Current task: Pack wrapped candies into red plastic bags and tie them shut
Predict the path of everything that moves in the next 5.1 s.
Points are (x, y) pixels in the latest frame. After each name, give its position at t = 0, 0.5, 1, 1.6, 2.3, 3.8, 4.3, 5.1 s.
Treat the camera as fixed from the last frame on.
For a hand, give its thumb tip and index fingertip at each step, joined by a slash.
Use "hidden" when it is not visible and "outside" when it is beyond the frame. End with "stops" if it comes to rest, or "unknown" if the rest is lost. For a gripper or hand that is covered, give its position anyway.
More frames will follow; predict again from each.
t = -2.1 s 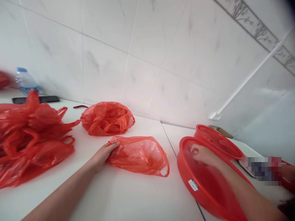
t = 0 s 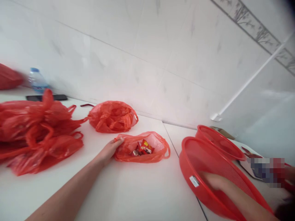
red plastic bag: (141, 148) (141, 147) (144, 146) (151, 136) (153, 150) (140, 152) (144, 144) (143, 147)
handful of wrapped candies: (143, 148) (143, 148) (144, 154) (146, 144) hidden hidden hidden hidden
left hand: (126, 140)/(129, 140) (123, 136)/(126, 137) (118, 135)/(115, 140) (132, 102)/(128, 104) (153, 123)/(152, 120) (130, 141)/(130, 144) (127, 137)/(127, 141) (136, 150)/(131, 131)

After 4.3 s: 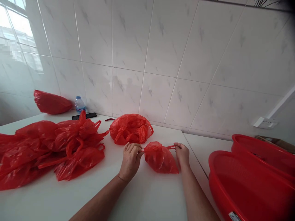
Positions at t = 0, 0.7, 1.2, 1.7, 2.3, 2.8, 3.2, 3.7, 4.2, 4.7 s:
red plastic bag: (160, 158) (159, 162) (156, 171) (133, 148) (69, 128) stops
red plastic bag: hidden hidden hidden hidden hidden hidden hidden (140, 136) (153, 150) (159, 144)
left hand: (141, 150)/(141, 154) (151, 165)/(146, 144) (156, 177)/(155, 153) (128, 142)/(132, 145) (73, 136)/(65, 127) (129, 144)/(125, 130) (139, 143)/(137, 130) (138, 137)/(136, 129) (132, 133)/(133, 129) (133, 134)/(139, 127)
right hand: (176, 146)/(174, 143) (169, 145)/(167, 149) unknown

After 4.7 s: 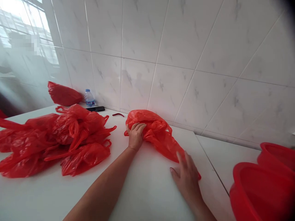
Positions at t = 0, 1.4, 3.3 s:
red plastic bag: (169, 146) (172, 161) (178, 166)
left hand: (141, 131)/(147, 125) (167, 153)/(164, 144) (155, 156)/(153, 157)
right hand: (175, 166)/(179, 152) (163, 186)/(166, 184) (209, 162)/(207, 167)

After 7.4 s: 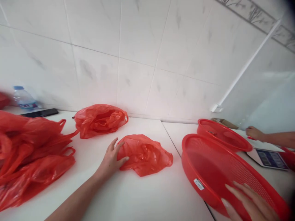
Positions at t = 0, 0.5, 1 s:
red plastic basket with label: (230, 178) (209, 158) (199, 148)

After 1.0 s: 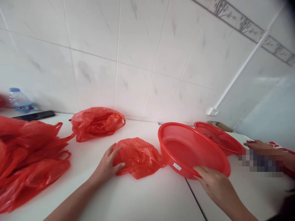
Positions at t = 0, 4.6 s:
red plastic basket with label: (194, 152) (173, 152)
left hand: (122, 161)/(122, 147) (118, 157)/(116, 142)
right hand: (202, 174)/(195, 171) (192, 152)/(194, 152)

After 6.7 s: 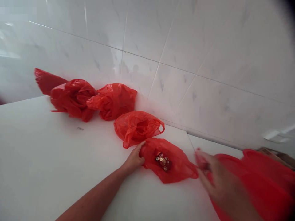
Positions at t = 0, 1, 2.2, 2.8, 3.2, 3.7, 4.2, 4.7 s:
red plastic bag: (167, 161) (165, 159) (166, 161) (177, 157) (182, 160) (180, 165) (174, 180) (171, 169)
handful of wrapped candies: (163, 161) (163, 161) (163, 161) (172, 154) hidden hidden hidden hidden
left hand: (146, 159)/(147, 141) (147, 156)/(146, 140) (149, 155)/(145, 140) (163, 133)/(156, 118) (173, 129)/(178, 112) (166, 118)/(171, 111) (186, 144)/(187, 139) (170, 140)/(172, 144)
right hand: (201, 170)/(199, 153) (213, 219)/(207, 204) (208, 207)/(213, 188) (208, 154)/(204, 157) (240, 156)/(235, 156) (238, 148)/(229, 151) (178, 149)/(175, 154) (181, 134)/(175, 142)

